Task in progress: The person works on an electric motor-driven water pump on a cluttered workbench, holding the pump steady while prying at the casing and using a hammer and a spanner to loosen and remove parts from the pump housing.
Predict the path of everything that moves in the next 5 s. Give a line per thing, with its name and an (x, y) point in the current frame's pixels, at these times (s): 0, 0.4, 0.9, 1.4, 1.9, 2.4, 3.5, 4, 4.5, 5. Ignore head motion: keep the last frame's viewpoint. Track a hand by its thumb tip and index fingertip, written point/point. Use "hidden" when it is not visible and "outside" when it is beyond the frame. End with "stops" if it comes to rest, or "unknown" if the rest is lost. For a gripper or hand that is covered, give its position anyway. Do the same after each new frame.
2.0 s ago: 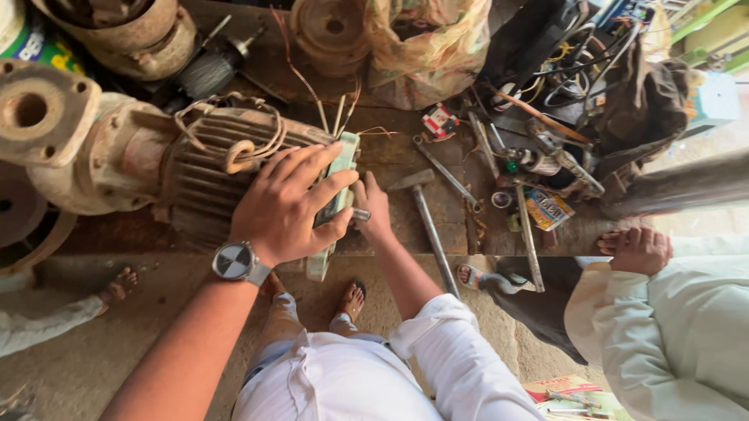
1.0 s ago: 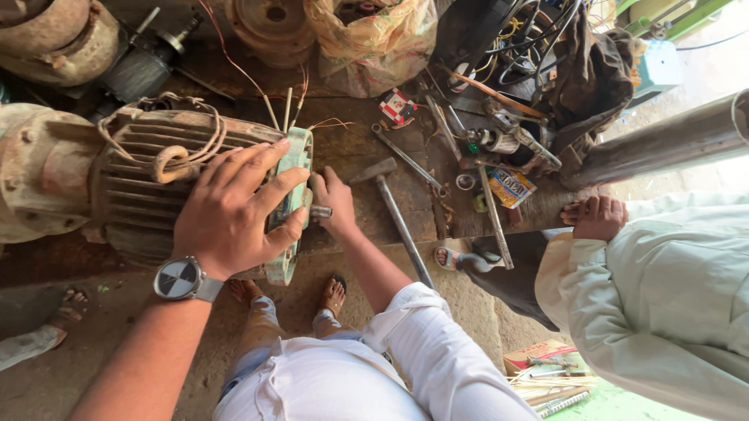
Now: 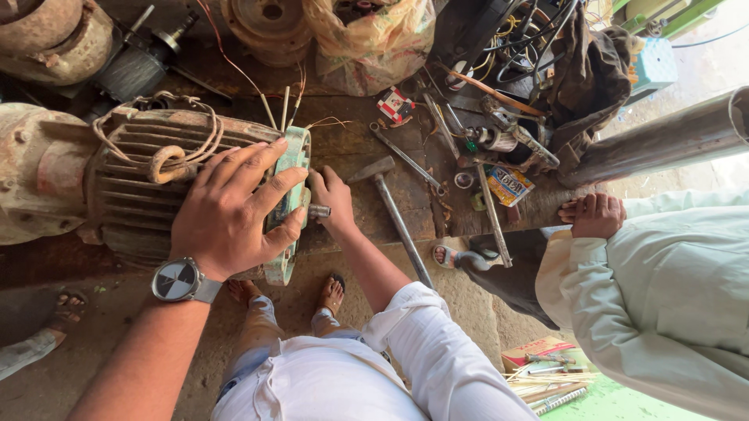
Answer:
metal-handled hammer: (398, 220) (398, 220) (398, 220) (398, 220) (401, 230) (404, 290) (307, 312) (306, 321) (403, 311) (423, 299)
left hand: (301, 206)/(299, 168) (300, 206)/(298, 167) (298, 205)/(297, 166) (299, 208)/(297, 170) (297, 213)/(301, 183) (290, 260)/(291, 222) (284, 250)/(278, 225) (285, 252)/(278, 226) (281, 247)/(274, 222) (280, 245)/(274, 221)
right hand: (309, 163)/(308, 177) (309, 164)/(306, 176) (307, 164)/(304, 170) (312, 179)/(315, 183) (390, 232)/(402, 221) (399, 278)/(390, 270) (338, 290)/(324, 296) (328, 295)/(321, 301) (406, 274)/(395, 283) (420, 273)/(410, 280)

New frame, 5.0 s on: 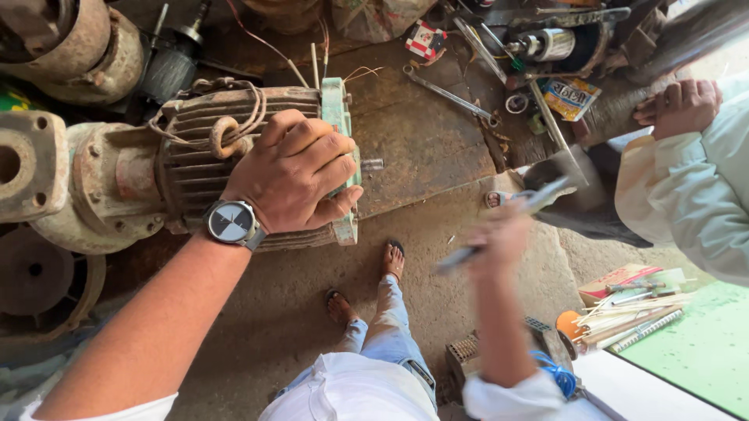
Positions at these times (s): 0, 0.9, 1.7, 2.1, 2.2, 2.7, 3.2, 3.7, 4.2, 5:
metal-handled hammer: (515, 215) (462, 162) (456, 164) stops
left hand: (354, 190)/(343, 166) (312, 206)/(299, 176) (159, 329)/(140, 323) (130, 286)/(116, 280) (122, 275)/(109, 270) (126, 251)/(110, 244) (268, 154)/(253, 136) (261, 87)/(243, 70) (251, 85)/(238, 71) (254, 87)/(243, 71)
right hand: (496, 200)/(487, 209) (456, 167)/(459, 145) (373, 158)/(376, 152) (378, 152)/(375, 163) (382, 141)/(380, 140) (367, 124)/(368, 104) (360, 103)/(359, 89) (359, 94)/(356, 84) (354, 76)/(354, 80) (353, 77)/(353, 97)

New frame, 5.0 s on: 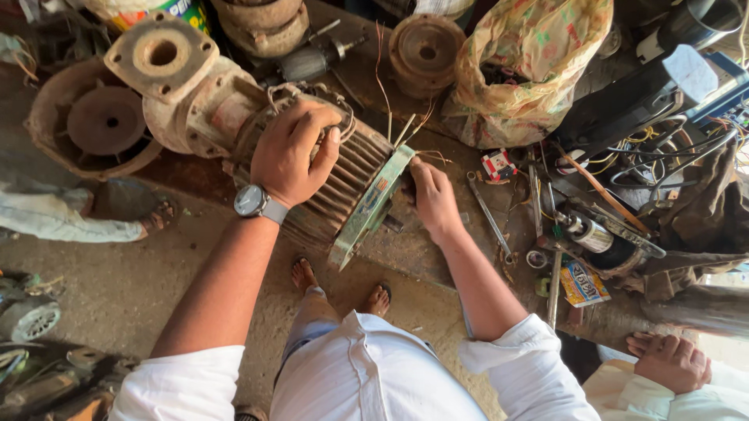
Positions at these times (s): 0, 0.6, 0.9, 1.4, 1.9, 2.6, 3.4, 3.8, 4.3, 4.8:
left hand: (336, 130)/(336, 117) (334, 127)/(333, 118) (333, 129)/(332, 119) (326, 128)/(325, 121) (318, 131)/(315, 119) (315, 132)/(312, 120) (311, 131)/(306, 120) stops
right hand: (415, 162)/(407, 175) (366, 253)/(372, 237) (362, 252)/(365, 249) (363, 245)/(368, 254) (374, 240)/(367, 253) (374, 248)/(372, 256) (374, 246)/(368, 255) (381, 242)/(374, 254) (374, 249)/(372, 260) (364, 253)/(368, 251)

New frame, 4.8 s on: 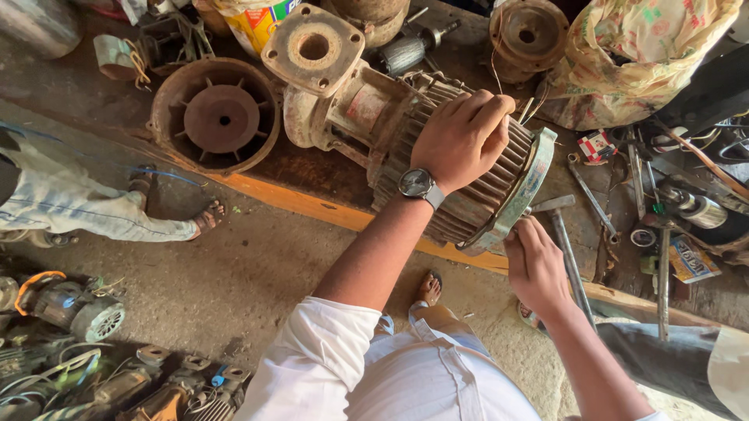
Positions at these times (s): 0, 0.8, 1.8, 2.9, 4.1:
left hand: (508, 112)/(513, 100) (508, 113)/(513, 101) (508, 113)/(512, 103) (510, 120)/(509, 118) (511, 123)/(513, 117)
right hand: (514, 235)/(514, 233) (516, 231)/(512, 233) (511, 224)/(505, 241) (509, 236)/(501, 245) (479, 234)/(471, 234)

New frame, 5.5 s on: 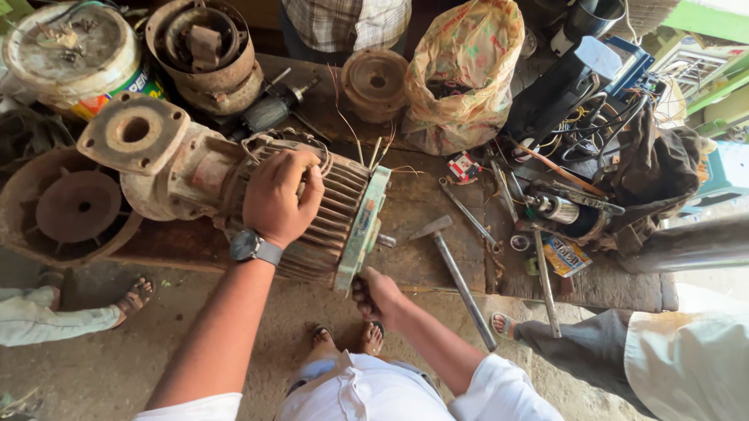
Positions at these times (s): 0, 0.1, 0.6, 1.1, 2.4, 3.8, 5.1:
right hand: (357, 266)/(352, 288) (354, 271)/(354, 284) (357, 276)/(363, 273) (356, 283)/(361, 279) (356, 284)/(356, 277) (355, 277)/(355, 279) (394, 188)/(395, 182)

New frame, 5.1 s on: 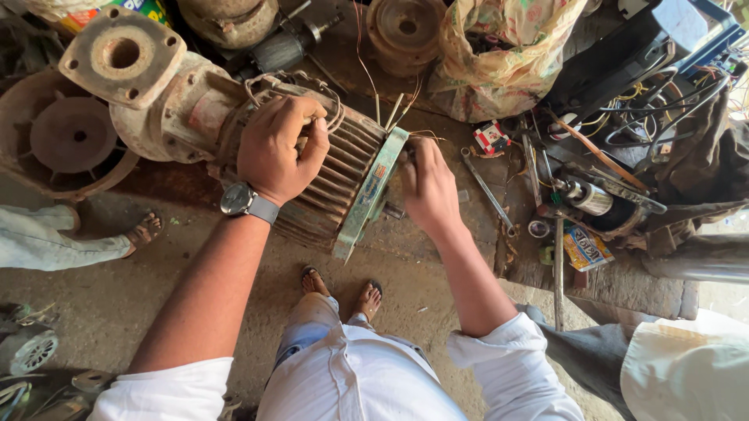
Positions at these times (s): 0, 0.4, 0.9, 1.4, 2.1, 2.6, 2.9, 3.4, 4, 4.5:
steel ring spanner: (488, 192) (488, 192) (492, 183) (405, 269) (362, 293) (346, 298) (323, 312) (354, 304) (350, 310) (338, 303)
right hand: (410, 154)/(412, 147) (431, 144)/(427, 151) (484, 172)/(491, 162) (397, 253)/(390, 259) (368, 249)/(355, 259) (364, 251)/(350, 260) (361, 257)/(345, 266) (364, 255)/(355, 265) (371, 269)/(360, 277) (361, 255)/(348, 269)

